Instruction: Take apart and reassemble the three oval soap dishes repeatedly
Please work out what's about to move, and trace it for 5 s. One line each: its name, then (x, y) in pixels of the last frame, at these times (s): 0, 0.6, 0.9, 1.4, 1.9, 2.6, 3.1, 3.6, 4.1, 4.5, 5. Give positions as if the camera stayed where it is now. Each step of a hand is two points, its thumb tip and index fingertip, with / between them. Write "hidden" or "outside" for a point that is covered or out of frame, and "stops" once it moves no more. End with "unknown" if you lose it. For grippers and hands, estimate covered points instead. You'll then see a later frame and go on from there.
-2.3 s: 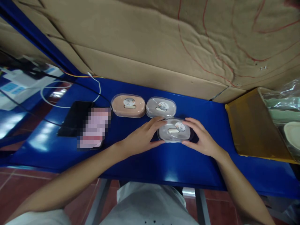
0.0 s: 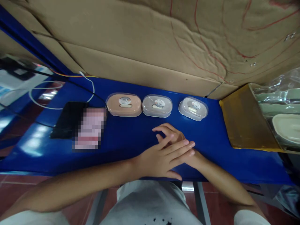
peach slotted soap dish insert: (124, 106) (124, 106) (133, 105) (147, 139) (143, 137) (144, 138) (150, 131) (147, 126) (143, 120) (140, 116) (137, 112)
clear oval lid with sticker: (124, 103) (124, 103) (132, 103) (147, 136) (138, 105) (135, 108) (134, 93) stops
cream oval soap dish base: hidden hidden hidden hidden hidden hidden hidden (138, 144) (141, 138) (140, 139) (136, 138)
left hand: (182, 180)/(191, 152) (157, 127)/(168, 115) (141, 109)/(136, 94) (144, 150)/(157, 128) (142, 118)/(138, 95) (145, 118)/(147, 110) (151, 142)/(159, 132) (148, 133)/(151, 129) unknown
right hand: (158, 137)/(150, 131) (172, 123)/(168, 122) (169, 127)/(166, 126) (164, 133)/(160, 127) (154, 154)/(150, 142) (156, 150)/(150, 147) (159, 144)/(154, 138) (160, 143)/(153, 137) (159, 146)/(154, 144) (157, 147)/(153, 146) (156, 142)/(148, 143)

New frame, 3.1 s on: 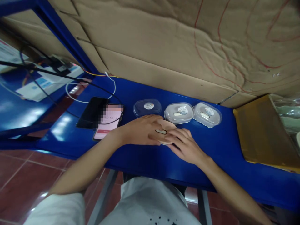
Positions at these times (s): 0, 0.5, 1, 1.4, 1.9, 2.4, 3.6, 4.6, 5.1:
peach slotted soap dish insert: (162, 131) (160, 126) (156, 121) (153, 117) (150, 113) (152, 112) (146, 111) stops
cream oval soap dish base: hidden (155, 141) (156, 136) (155, 136) (152, 134) (143, 132) stops
grey slotted soap dish insert: (179, 114) (179, 114) (179, 114) (179, 114) (179, 114) (176, 109) (179, 126) (182, 126) (175, 116)
clear oval lid with sticker: (180, 111) (180, 111) (180, 111) (180, 111) (180, 111) (177, 105) (176, 100) stops
cream oval soap dish base: hidden hidden hidden hidden hidden hidden hidden (182, 150) (179, 143)
left hand: (161, 142)/(170, 134) (160, 133)/(162, 130) unknown
right hand: (169, 145)/(165, 139) (170, 145)/(164, 137) (168, 147)/(164, 145) (167, 148)/(163, 146) (166, 143)/(159, 143) (177, 114)/(176, 97) (177, 120)/(173, 111) (188, 139)/(181, 129) (181, 123)/(176, 115)

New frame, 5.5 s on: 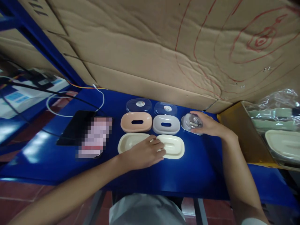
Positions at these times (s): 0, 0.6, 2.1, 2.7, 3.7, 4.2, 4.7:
peach slotted soap dish insert: (136, 122) (136, 122) (136, 122) (136, 122) (141, 122) (139, 122) (143, 124)
grey slotted soap dish insert: (193, 124) (196, 135) (200, 128) (194, 126) (192, 131) (192, 132) (198, 134)
clear oval lid with sticker: (193, 121) (191, 114) (190, 116) stops
left hand: (162, 157)/(162, 154) (161, 156)/(162, 154) (163, 156)/(161, 153) (160, 156)/(160, 158) (147, 128)/(150, 119) (145, 131)/(143, 117) (146, 134)/(146, 119)
right hand: (192, 130)/(190, 113) (185, 120)/(186, 105) (202, 139)/(197, 131) (196, 137)/(190, 129) (194, 143)/(188, 136) (190, 144)/(185, 135) (176, 145)/(174, 129)

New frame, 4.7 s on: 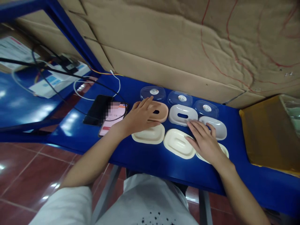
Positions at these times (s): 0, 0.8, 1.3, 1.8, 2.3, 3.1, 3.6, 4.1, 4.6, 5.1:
peach slotted soap dish insert: (156, 112) (151, 131) (153, 135) (153, 135) (153, 135) (153, 135) (151, 135) (149, 133) (150, 132) (150, 123)
clear oval lid with sticker: (153, 94) (153, 94) (153, 94) (153, 94) (154, 93) (152, 126) (151, 128) (150, 128) (151, 128) (149, 120)
left hand: (158, 123)/(159, 107) (153, 140)/(152, 123) (155, 143)/(155, 126) (155, 142)/(154, 125) (161, 107)/(159, 89) (159, 139)/(159, 117) (157, 142)/(157, 122) (147, 143)/(143, 123) (149, 143)/(153, 131) (151, 132)/(154, 122)
right hand: (187, 137)/(187, 120) (179, 157)/(173, 145) (186, 152)/(177, 146) (184, 152)/(177, 144) (184, 150)/(178, 141) (182, 152)/(176, 143) (170, 147)/(162, 134) (170, 149)/(165, 135) (170, 149)/(164, 135) (187, 141)/(183, 130)

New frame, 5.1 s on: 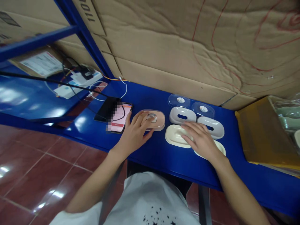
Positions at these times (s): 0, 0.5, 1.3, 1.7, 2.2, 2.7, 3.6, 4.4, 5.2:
grey slotted soap dish insert: (182, 116) (185, 117) (185, 134) (184, 136) (183, 137) (180, 137) (183, 135) stops
clear oval lid with sticker: (180, 101) (180, 101) (180, 101) (180, 101) (180, 101) (180, 102) (182, 132) stops
left hand: (152, 128)/(155, 119) (183, 127)/(187, 113) (183, 144)/(187, 128) (181, 146)/(185, 131) (177, 146)/(185, 132) (181, 114)/(188, 102) (178, 143)/(186, 125) (179, 143)/(186, 130) (177, 141)/(185, 134)
right hand: (184, 136)/(180, 126) (189, 137)/(182, 133) (198, 135)/(192, 127) (193, 136)/(188, 129) (190, 137)/(185, 130) (189, 138)/(185, 128) (187, 145)/(186, 126) (187, 145)/(185, 127) (185, 145)/(186, 123)

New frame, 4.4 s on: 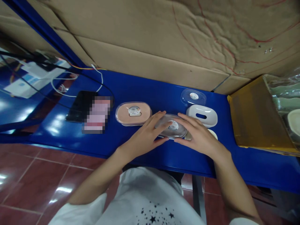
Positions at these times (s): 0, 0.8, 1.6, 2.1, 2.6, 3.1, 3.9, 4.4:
peach slotted soap dish insert: (134, 114) (134, 114) (134, 114) (134, 114) (134, 114) (134, 114) (140, 95) (139, 83)
clear oval lid with sticker: (134, 112) (134, 112) (134, 112) (134, 112) (134, 112) (134, 112) (140, 92) (139, 80)
grey slotted soap dish insert: (172, 128) (171, 126) (169, 123) (170, 122) (168, 121) stops
clear oval lid with sticker: (172, 126) (171, 124) (170, 120) stops
left hand: (167, 137)/(174, 123) (166, 135)/(173, 126) (164, 131)/(171, 123) (165, 130)/(172, 122) (164, 129)/(171, 120) (162, 128)/(170, 121) (141, 101)/(150, 93) (161, 130)/(169, 119)
right hand: (176, 138)/(172, 118) (175, 138)/(173, 115) (173, 135)/(174, 111) (175, 134)/(175, 110) (172, 133)/(175, 108) (173, 131)/(173, 110) (174, 132)/(172, 112) (179, 131)/(179, 109)

